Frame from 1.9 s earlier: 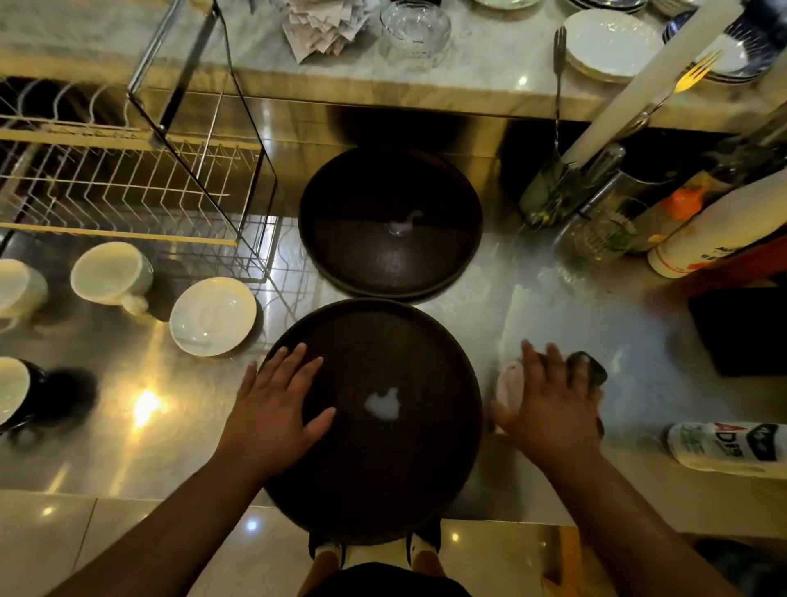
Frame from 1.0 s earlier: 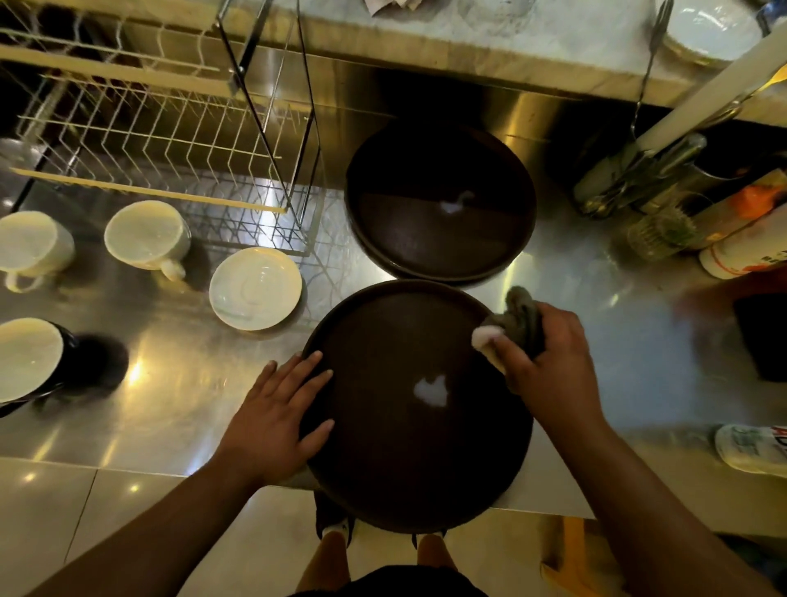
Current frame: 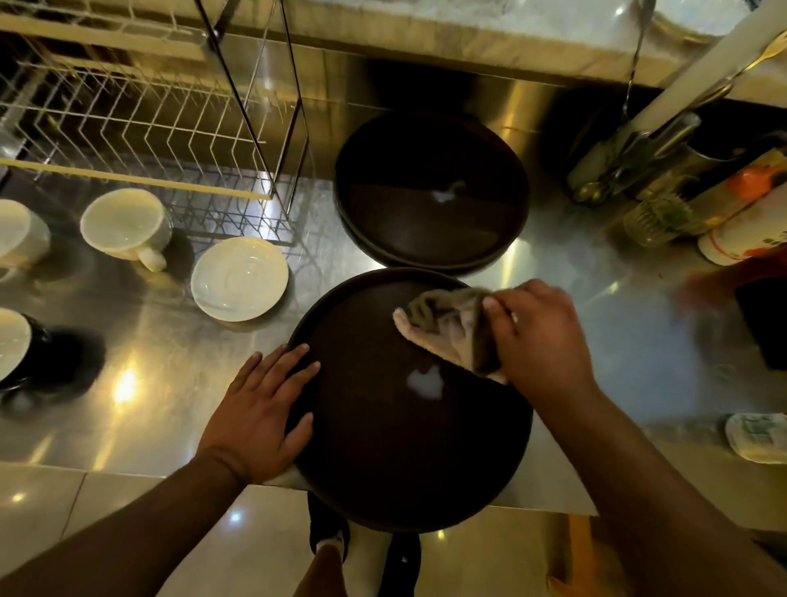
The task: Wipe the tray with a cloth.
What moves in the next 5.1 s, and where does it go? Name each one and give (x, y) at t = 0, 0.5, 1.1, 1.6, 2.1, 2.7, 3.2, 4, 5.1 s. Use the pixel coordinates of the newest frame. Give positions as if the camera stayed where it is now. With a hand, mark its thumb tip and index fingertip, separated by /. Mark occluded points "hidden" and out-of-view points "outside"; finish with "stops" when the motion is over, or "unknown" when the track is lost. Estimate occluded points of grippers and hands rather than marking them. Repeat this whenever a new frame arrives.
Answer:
gray-green cleaning cloth: (450, 329) (437, 339) (405, 288) (399, 303) (437, 413) (372, 311) (392, 364) (363, 340) (455, 376)
right hand: (501, 292)/(499, 300) (451, 369)/(464, 337) (413, 302)/(424, 279) (400, 321)/(406, 299) (448, 445)/(449, 442) (371, 323)/(378, 295) (400, 405)/(397, 385) (322, 382)/(324, 356) (458, 400)/(456, 376)

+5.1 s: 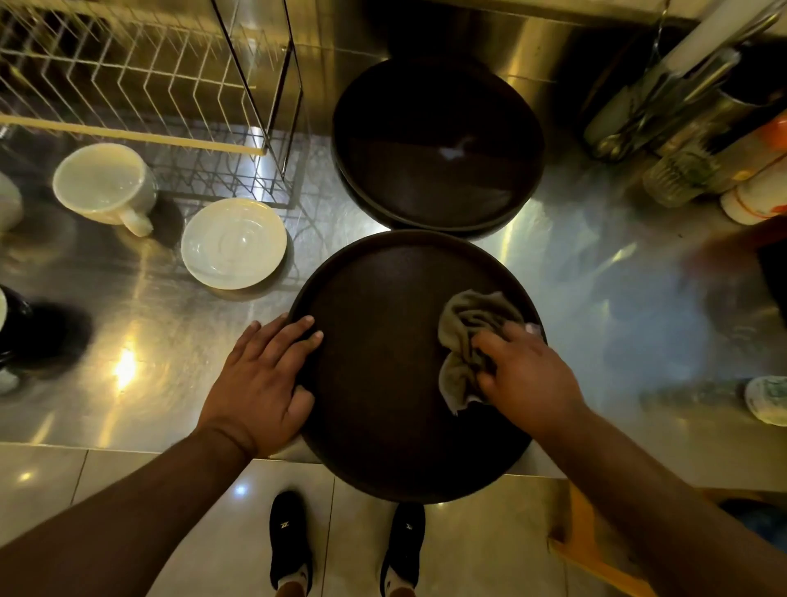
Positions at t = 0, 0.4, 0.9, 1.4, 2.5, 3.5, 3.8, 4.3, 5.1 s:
gray-green cleaning cloth: (470, 342) (451, 324) (368, 295) (474, 367) (417, 362) (527, 124) (497, 82) (398, 70) (369, 76)
left hand: (305, 387)/(315, 337) (305, 388)/(317, 336) (305, 385)/(310, 341) (306, 387)/(315, 338) (315, 377)/(312, 344) (420, 194)/(401, 157) (385, 173)/(372, 140) (374, 181)/(371, 147) (374, 181)/(366, 159)
right hand: (472, 368)/(469, 343) (456, 322)/(460, 295) (324, 364)/(325, 342) (490, 411)/(489, 391) (432, 396)/(434, 346) (532, 126)/(536, 106) (501, 80)/(510, 70) (397, 97)/(397, 87) (379, 107)/(372, 89)

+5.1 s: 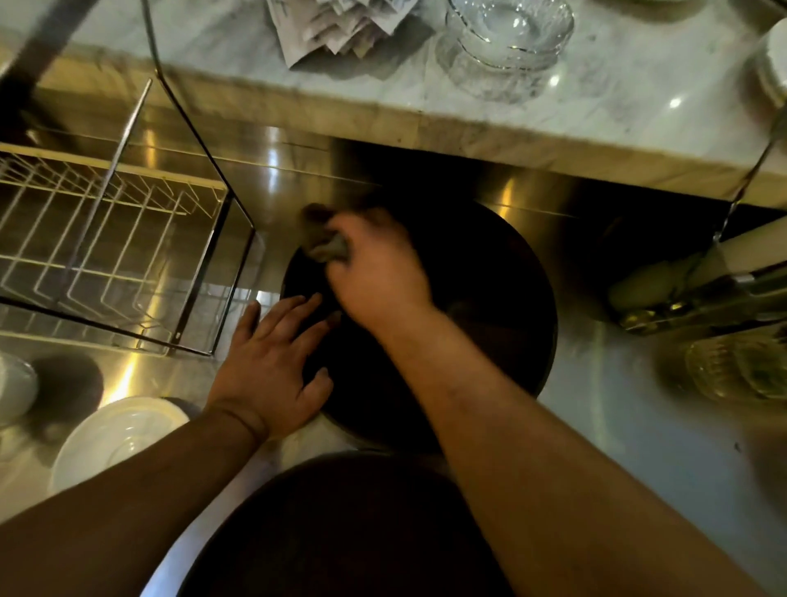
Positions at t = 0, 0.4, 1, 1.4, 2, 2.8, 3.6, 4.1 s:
gray-green cleaning cloth: (326, 236) (453, 289) (326, 300) (476, 312) (437, 305) (374, 378) (336, 351) (430, 256)
left hand: (326, 370)/(324, 323) (325, 370)/(330, 312) (325, 370)/(322, 325) (325, 370)/(332, 312) (327, 369)/(332, 312) (298, 346)/(282, 289) (291, 342)/(276, 290) (296, 342)/(284, 285)
right hand: (337, 276)/(332, 249) (477, 306)/(470, 289) (361, 349)/(359, 314) (497, 323)/(497, 296) (468, 329)/(473, 302) (380, 432)/(371, 367) (363, 412)/(355, 393) (443, 287)/(439, 254)

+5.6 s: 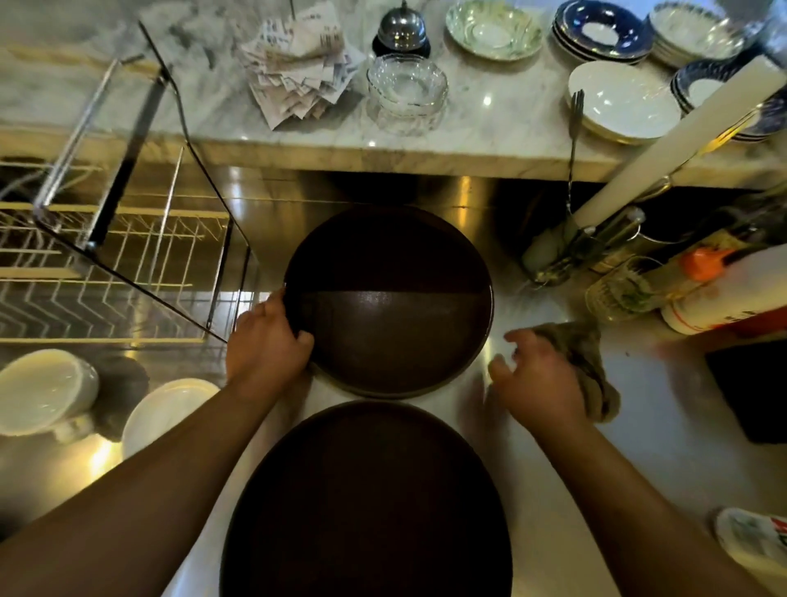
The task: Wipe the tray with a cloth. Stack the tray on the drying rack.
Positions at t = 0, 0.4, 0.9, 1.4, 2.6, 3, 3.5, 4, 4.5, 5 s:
round dark brown tray: (389, 300) (389, 300) (398, 329) (396, 408) (372, 574) (372, 574) (371, 572) (372, 551) (287, 572) outside
left hand: (301, 334)/(279, 298) (302, 345)/(291, 334) (298, 389)/(281, 372) (274, 491)/(255, 475) outside outside outside outside outside unknown
right hand: (495, 355)/(509, 335) (479, 349)/(483, 340) (507, 380)/(512, 373) (524, 484)/(529, 472) outside outside outside outside outside outside

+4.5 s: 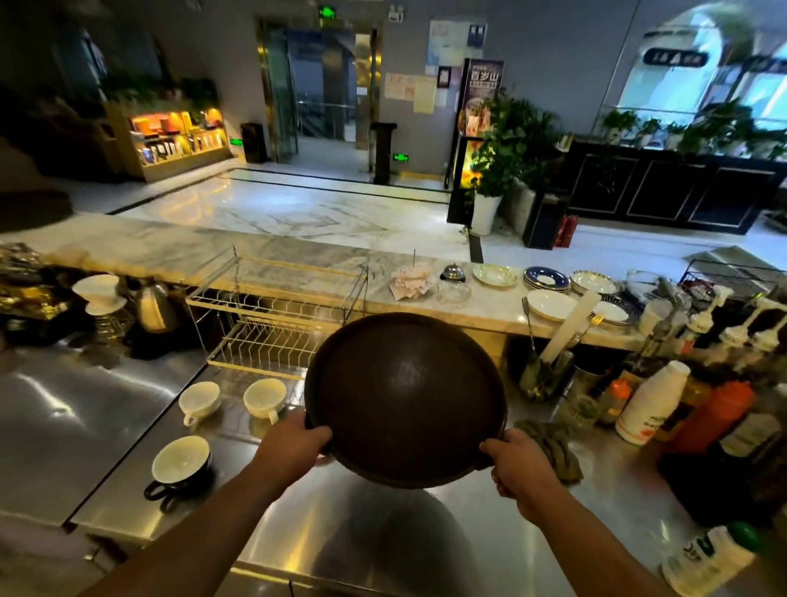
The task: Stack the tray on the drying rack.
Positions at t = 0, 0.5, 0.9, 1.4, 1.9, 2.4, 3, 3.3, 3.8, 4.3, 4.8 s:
round dark brown tray: (406, 400) (348, 349) (316, 336) (303, 301) (282, 283) stops
left hand: (328, 431)/(324, 428) (253, 376)/(249, 379) (223, 356)/(222, 357) (223, 318)/(218, 323) (203, 289)/(200, 291) (205, 291)/(200, 294) (218, 297)/(211, 298) (218, 297)/(213, 300) (215, 289)/(205, 299) (187, 350)/(177, 360) (194, 409)/(182, 416)
right hand: (487, 447)/(487, 445) (419, 388)/(419, 386) (380, 367)/(378, 370) (362, 324)/(363, 325) (323, 302)/(323, 304) (314, 302)/(316, 303) (316, 306)/(318, 304) (315, 305)/(313, 306) (313, 302)/(313, 309) (285, 358)/(283, 358) (270, 411)/(269, 411)

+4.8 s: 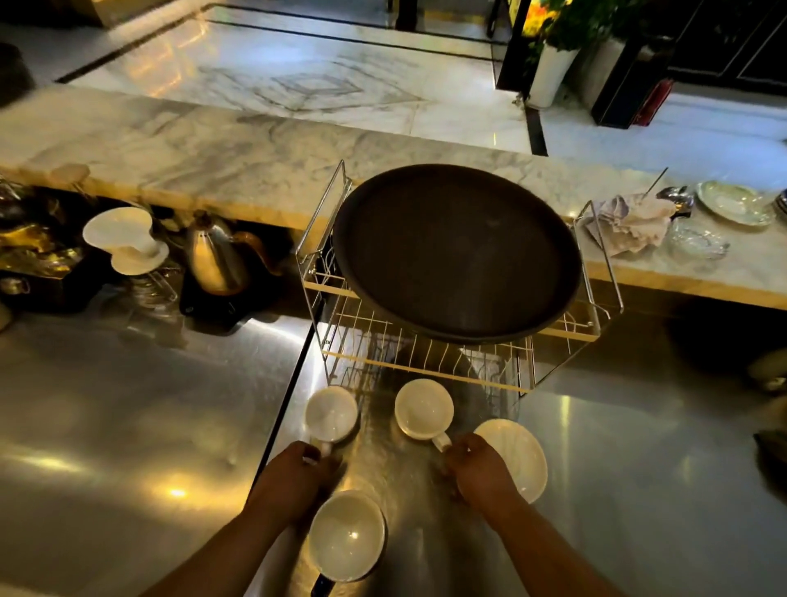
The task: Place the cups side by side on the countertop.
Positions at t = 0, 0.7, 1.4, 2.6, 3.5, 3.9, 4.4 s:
small white cup: (332, 415) (334, 404) (417, 409) (611, 434) (580, 361) (567, 333) (555, 326)
white cup: (423, 409) (420, 406) (510, 428) (700, 459) (628, 370) (612, 344) (598, 336)
left hand: (344, 455)/(324, 461) (318, 432)/(324, 445) (399, 434)/(407, 442) (614, 466)/(617, 481) (590, 379)/(594, 388) (576, 349)/(582, 357) (564, 340)/(568, 348)
right hand: (447, 444)/(446, 445) (435, 436)/(428, 450) (531, 477)/(518, 488) (758, 518)/(742, 528) (660, 402)/(645, 400) (634, 368)/(623, 374) (615, 359)/(609, 365)

